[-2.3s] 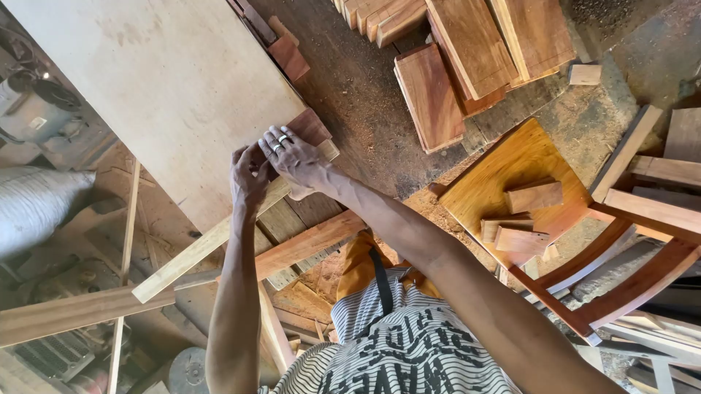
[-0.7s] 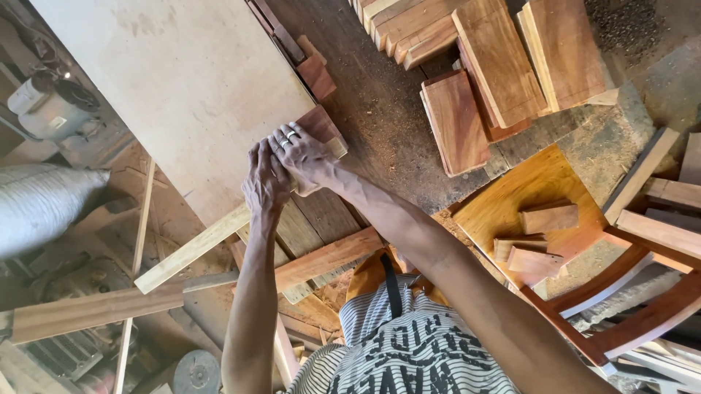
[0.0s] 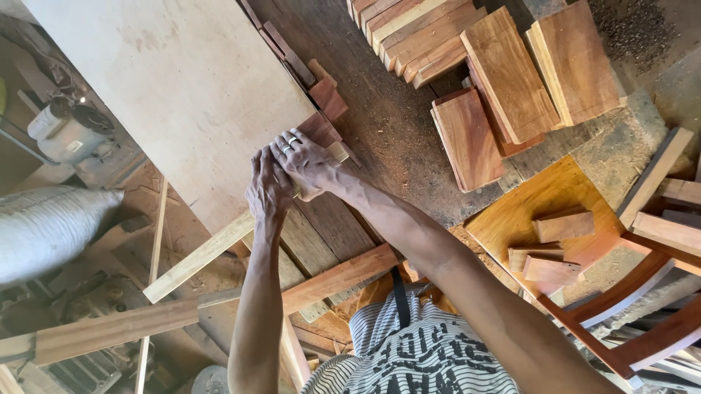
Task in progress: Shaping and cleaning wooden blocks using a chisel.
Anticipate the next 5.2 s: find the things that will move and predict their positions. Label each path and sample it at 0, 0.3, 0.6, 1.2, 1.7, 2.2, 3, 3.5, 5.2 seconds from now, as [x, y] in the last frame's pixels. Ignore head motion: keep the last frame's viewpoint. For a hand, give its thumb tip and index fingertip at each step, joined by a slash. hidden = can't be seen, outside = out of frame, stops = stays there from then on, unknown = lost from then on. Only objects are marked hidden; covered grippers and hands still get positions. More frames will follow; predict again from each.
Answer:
plywood saw sled with wooden fence: [188, 104] [188, 98] [186, 94] [157, 92] [194, 133] stops
reddish-brown wooden block: [303, 140] [303, 139] [303, 138] [317, 161] [347, 226] [700, 358] [674, 312] [583, 283] [583, 283]
reddish-brown wooden block: [468, 139] [468, 139] [468, 139] [468, 139] [468, 139] [468, 139] [426, 229] [327, 201] hidden
left hand: [274, 163]/[267, 144] [275, 159]/[268, 143] [274, 159]/[267, 143] [293, 188]/[279, 170] [339, 273]/[332, 261] [596, 290]/[532, 251] [402, 240]/[348, 206] [316, 213]/[298, 183] unknown
right hand: [301, 193]/[276, 141] [303, 192]/[277, 139] [302, 191]/[275, 139] [320, 216]/[287, 171] [401, 312]/[396, 275] [676, 313]/[672, 330] [606, 301]/[647, 289] [499, 288]/[514, 276] [500, 290]/[502, 284]

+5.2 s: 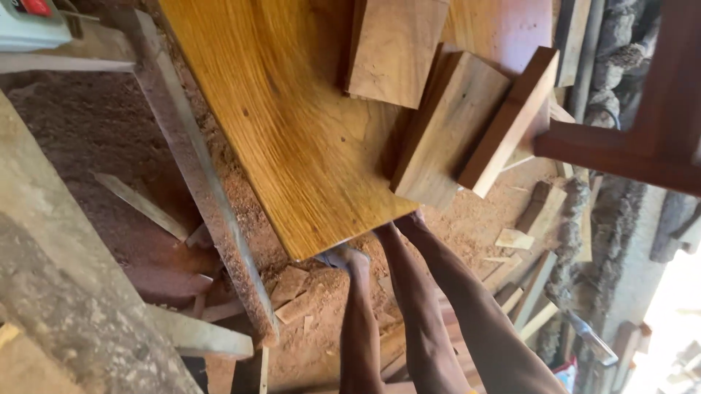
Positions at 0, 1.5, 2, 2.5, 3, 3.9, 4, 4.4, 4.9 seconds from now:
right hand: [397, 199]/[393, 189] [449, 116]/[559, 70] [280, 326]/[289, 276] outside outside outside outside outside outside

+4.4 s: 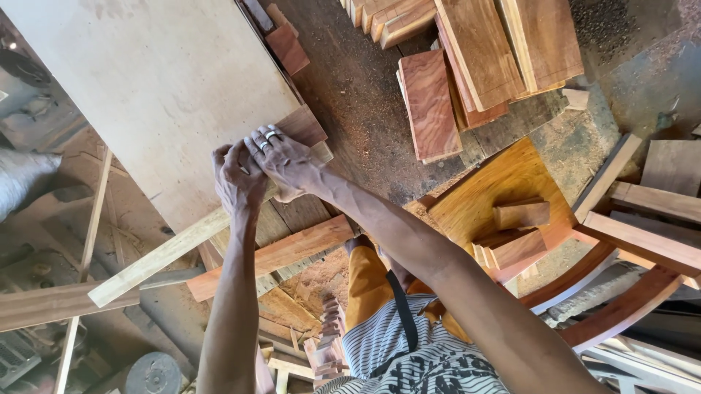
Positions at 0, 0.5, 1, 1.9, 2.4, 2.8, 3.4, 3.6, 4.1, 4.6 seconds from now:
plywood saw sled with wooden fence: [164, 98] [164, 98] [161, 97] [149, 104] [152, 96] [157, 92] [159, 92] [157, 97] [178, 102] [174, 99]
reddish-brown wooden block: [290, 135] [290, 133] [291, 134] [287, 132] [290, 129] [290, 125] [287, 125] [293, 132] [309, 152] [223, 183]
left hand: [253, 155]/[245, 142] [255, 154]/[244, 140] [254, 151]/[245, 143] [252, 149]/[246, 142] [252, 146]/[250, 139] [251, 142]/[248, 134] [252, 143]/[251, 136] [256, 152]/[257, 143] [285, 176]/[269, 159] [217, 179]/[211, 164]
right hand: [281, 195]/[253, 137] [280, 197]/[252, 136] [283, 194]/[253, 137] [284, 190]/[250, 139] [287, 186]/[255, 134] [288, 181]/[254, 130] [288, 182]/[257, 134] [290, 188]/[259, 139] [299, 213]/[267, 161] [283, 212]/[269, 165]

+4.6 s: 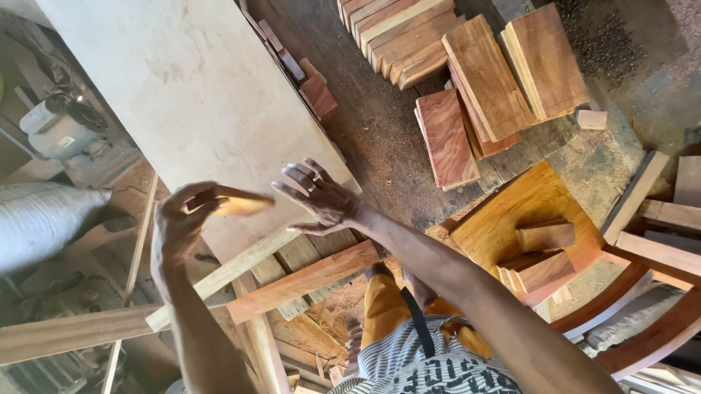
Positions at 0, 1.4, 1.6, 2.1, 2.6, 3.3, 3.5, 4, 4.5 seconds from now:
plywood saw sled with wooden fence: [203, 120] [203, 120] [203, 120] [203, 120] [190, 121] [194, 120] [193, 120] [191, 116] [189, 113]
reddish-brown wooden block: [232, 201] [305, 163] [302, 160] [303, 160] [302, 157] [303, 151] stops
left hand: [227, 197]/[221, 184] [278, 180]/[270, 160] [276, 179]/[267, 159] [276, 176]/[269, 157] [267, 169]/[266, 160] [265, 166]/[265, 154] stops
right hand: [290, 228]/[278, 182] [287, 203]/[276, 155] [284, 199]/[272, 151] [286, 221]/[276, 155] [290, 217]/[275, 154] [288, 210]/[276, 148] stops

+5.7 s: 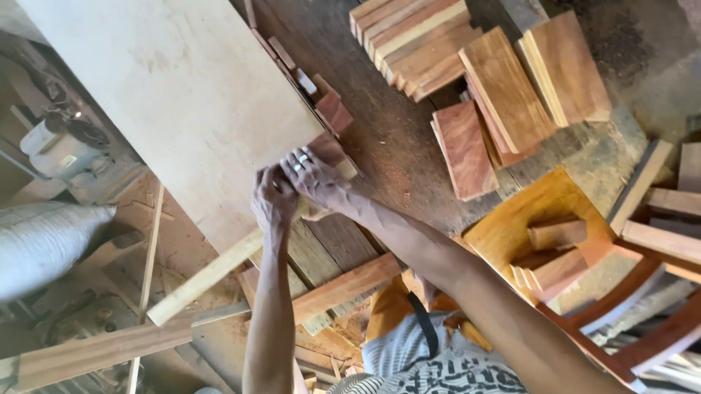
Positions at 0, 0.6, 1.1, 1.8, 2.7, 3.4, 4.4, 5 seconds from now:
plywood saw sled with wooden fence: [192, 115] [348, 153] stops
reddish-brown wooden block: [312, 160] [337, 345] hidden outside [645, 217] stops
red wavy-grained wooden block: [464, 150] [464, 150] [464, 150] [490, 212] [399, 190] [380, 195] [382, 184] [380, 178]
left hand: [282, 178]/[283, 168] [289, 324]/[280, 314] outside [584, 238]/[522, 218] [412, 226]/[393, 187] [370, 195]/[376, 186] [369, 201]/[361, 179] [357, 204]/[349, 184]
right hand: [307, 211]/[288, 161] [356, 374]/[335, 344] outside [639, 249]/[694, 259] [512, 311]/[510, 303] [490, 280]/[490, 274] [387, 217]/[372, 170] [390, 231]/[364, 177]

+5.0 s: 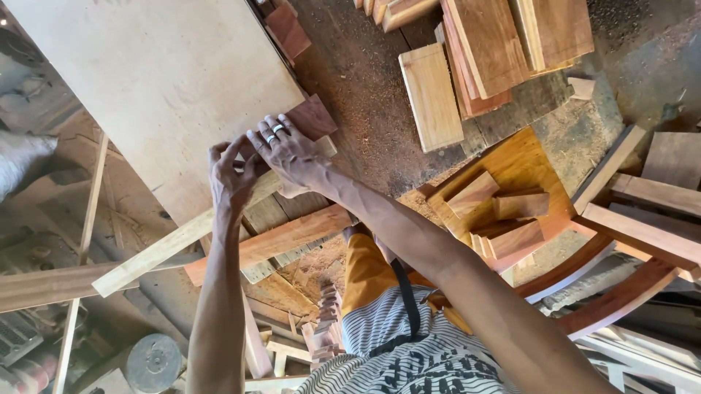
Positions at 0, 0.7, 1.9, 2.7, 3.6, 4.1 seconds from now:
left hand: [254, 158]/[243, 136] [248, 157]/[236, 136] stops

